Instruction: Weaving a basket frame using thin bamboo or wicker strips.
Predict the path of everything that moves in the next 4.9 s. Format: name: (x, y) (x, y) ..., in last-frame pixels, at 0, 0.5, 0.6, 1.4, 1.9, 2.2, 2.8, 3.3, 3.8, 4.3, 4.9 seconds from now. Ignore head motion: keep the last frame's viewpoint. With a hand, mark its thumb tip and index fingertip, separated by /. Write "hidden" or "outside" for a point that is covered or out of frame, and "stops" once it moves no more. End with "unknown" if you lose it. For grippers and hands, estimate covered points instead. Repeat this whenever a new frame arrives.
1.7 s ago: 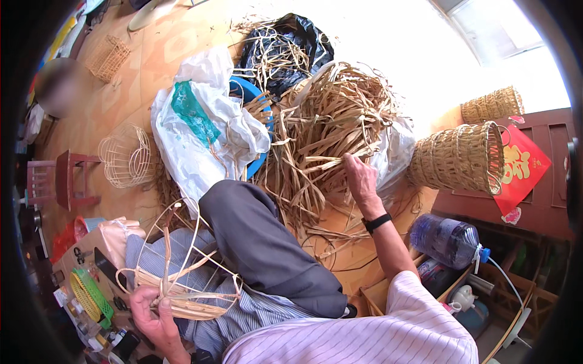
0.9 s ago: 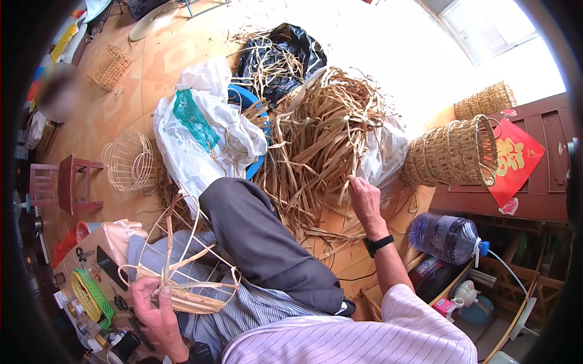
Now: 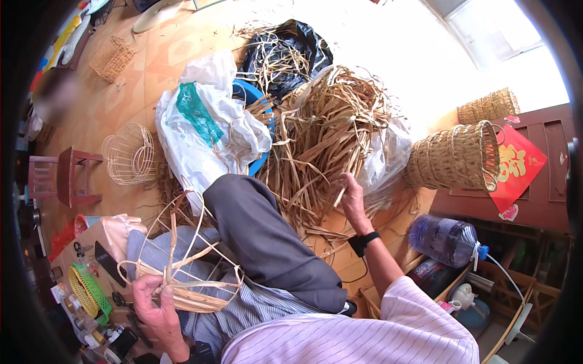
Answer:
partly woven wire basket frame: (181, 258) (182, 259) (183, 259) (182, 263) (181, 266) (182, 268) (176, 274) (171, 277) stops
dried weaving strip: (348, 177) (363, 185) (358, 190) (342, 203) (330, 212) (279, 206) (217, 256) (204, 251) (211, 252) (188, 267) (189, 263)
left hand: (169, 284)/(156, 280) (167, 283)/(156, 279) (168, 282)/(157, 278) (165, 278)/(153, 272) (174, 275)/(162, 266) (178, 275)/(169, 264) (192, 285)/(172, 266) (190, 279)/(174, 268) (183, 277)/(174, 268) (182, 278)/(175, 271) (186, 278)/(170, 272)
right hand: (337, 185)/(338, 180) (360, 197)/(358, 196) (351, 204)/(350, 205) (353, 281)/(354, 281) (339, 216)/(335, 217) (291, 228)/(291, 220) (216, 263)/(213, 259) (206, 261)/(211, 256) (220, 289)/(217, 277) (198, 280)/(192, 275) (167, 254)/(172, 244)

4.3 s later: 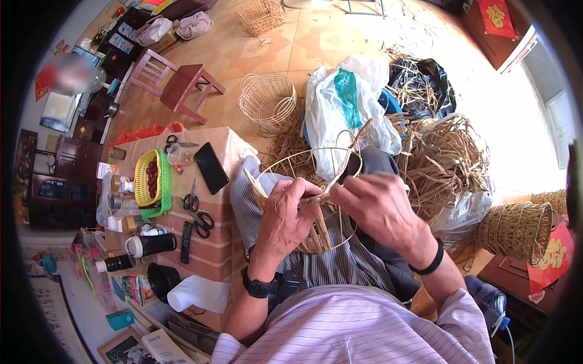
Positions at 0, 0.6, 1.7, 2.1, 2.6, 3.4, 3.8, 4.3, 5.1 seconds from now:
partly woven wire basket frame: (304, 200) (304, 200) (304, 197) (306, 196) (310, 196) (318, 195) (311, 193) (310, 195) (306, 198)
dried weaving strip: (339, 193) (329, 194) (364, 194) (367, 205) (373, 207) (379, 136) (340, 143) (333, 158) (348, 219)
left hand: (319, 202)/(315, 193) (316, 206)/(310, 192) (318, 206)/(315, 193) (322, 218)/(317, 204) (326, 216)/(324, 204) (341, 207)/(332, 203) (337, 200)/(333, 189) (340, 203)/(339, 192) (329, 215)/(326, 201)
right hand: (344, 206)/(346, 198) (310, 179)/(320, 173) (326, 228)/(326, 212) (327, 232)/(331, 223) (335, 233)/(345, 237) (345, 188)/(347, 183) (347, 216)/(356, 210) (345, 217)/(349, 220) (368, 213)/(353, 219)

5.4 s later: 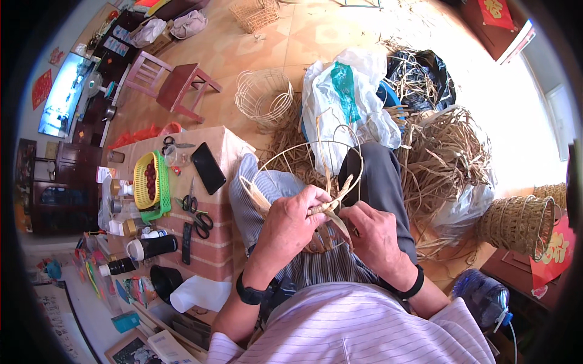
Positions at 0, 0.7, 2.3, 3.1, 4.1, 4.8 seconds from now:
dried weaving strip: (339, 224) (334, 225) (337, 195) hidden (361, 228) (322, 172)
left hand: (322, 216)/(323, 199) (321, 215)/(322, 202) (312, 179)/(310, 174) (321, 207)/(315, 203) (339, 211)/(332, 209) (337, 205)/(331, 201)
right hand: (340, 226)/(347, 215) (336, 240)/(336, 224) (347, 258)/(353, 254) (338, 216)/(340, 210) (378, 249)/(384, 260) (329, 122)/(322, 127)

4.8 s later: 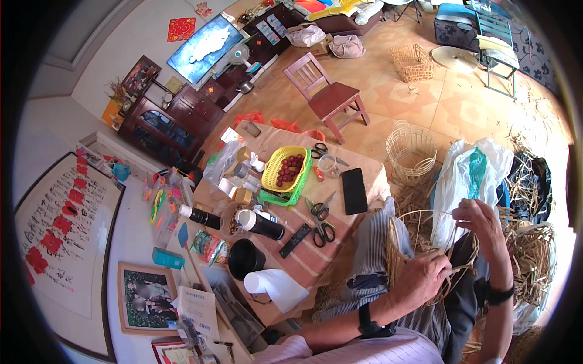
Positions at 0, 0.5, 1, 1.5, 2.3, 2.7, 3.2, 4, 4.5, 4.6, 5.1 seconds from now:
partly woven wire basket frame: (430, 255) (434, 256) (422, 251) (430, 254) (419, 253) (418, 252) (419, 253) (419, 254) (417, 253) (420, 253) (431, 252)
dried weaving strip: (452, 241) (459, 277) (459, 268) (455, 284) (451, 280) (448, 286) (451, 282) (441, 301) (450, 289) (451, 290) (457, 295)
left hand: (448, 271)/(446, 266) (451, 270)/(451, 267) (441, 264)/(444, 258) (445, 285)/(448, 268) (440, 278)/(438, 272) (439, 280)/(439, 268) (438, 283)/(443, 267) (441, 275)/(438, 269) (444, 269)/(444, 260) (445, 270)/(445, 260) (451, 277)/(441, 270)
right hand: (475, 205)/(465, 206) (442, 298)/(448, 291) (433, 288)/(444, 280) (436, 297)/(431, 300) (441, 293)/(453, 279) (439, 292)/(454, 281) (445, 292)/(452, 283) (435, 305)/(433, 309) (441, 309)/(436, 322) (447, 310)/(441, 324) (471, 299)/(469, 309)

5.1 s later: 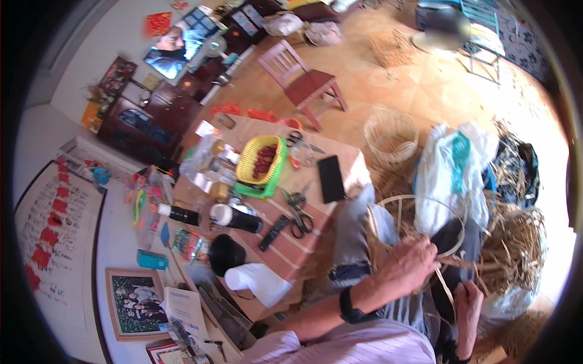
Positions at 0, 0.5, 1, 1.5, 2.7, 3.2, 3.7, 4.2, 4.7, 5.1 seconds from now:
partly woven wire basket frame: (415, 238) (409, 247) (409, 247) (409, 247) (416, 242) (410, 242) (402, 241) (415, 244) (418, 245) (412, 249)
dried weaving strip: (445, 284) (445, 280) (444, 279) (444, 279) (445, 289) (446, 281) (435, 273) (438, 260) hidden hidden
small black scissors: (299, 197) (299, 197) (298, 195) (304, 196) (447, 314) (430, 304) (433, 298) (446, 278) (447, 279) (449, 271)
left hand: (437, 265)/(426, 257) (338, 196)/(334, 190) (304, 195)/(303, 190) (315, 197)/(316, 193) (432, 271)/(445, 258) (442, 262)/(440, 255) (441, 240)/(434, 239) (451, 242)/(450, 233) (459, 254)/(457, 246) (453, 206)/(445, 202)
right hand: (459, 286)/(459, 296) (461, 281)/(462, 292) (462, 280)/(463, 291) (469, 318)/(465, 322) (443, 325)/(439, 307) (423, 317)/(431, 300) (429, 317)/(432, 295) (435, 297)/(449, 268) (438, 289)/(445, 269) (443, 281)/(453, 263)

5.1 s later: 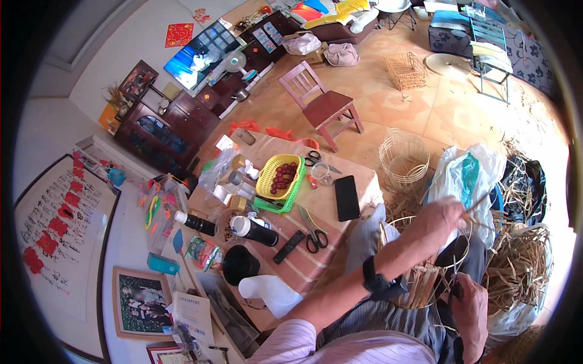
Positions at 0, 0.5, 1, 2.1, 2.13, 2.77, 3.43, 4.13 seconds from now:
partly woven wire basket frame: (419, 264) (419, 264) (419, 264) (424, 253) (425, 254) (429, 257) (426, 256) (435, 256)
dried weaving strip: hidden hidden hidden (434, 280) (435, 281) (437, 260) (450, 263) (450, 268)
small black scissors: (455, 286) (462, 269) (350, 225) (326, 216) stops
left hand: (460, 224)/(453, 220) (455, 259)/(443, 248) (363, 240)/(362, 238) (428, 276)/(429, 266) (428, 275)/(429, 266) (430, 270)/(428, 261) (434, 269)/(431, 263) (418, 276)/(421, 260)
right hand: (449, 297)/(459, 279) (455, 284)/(465, 265) (437, 300)/(436, 288) (432, 288)/(434, 290) (433, 288)/(435, 290) (438, 248)/(441, 248) (438, 280)/(447, 273) (413, 294)/(422, 292)

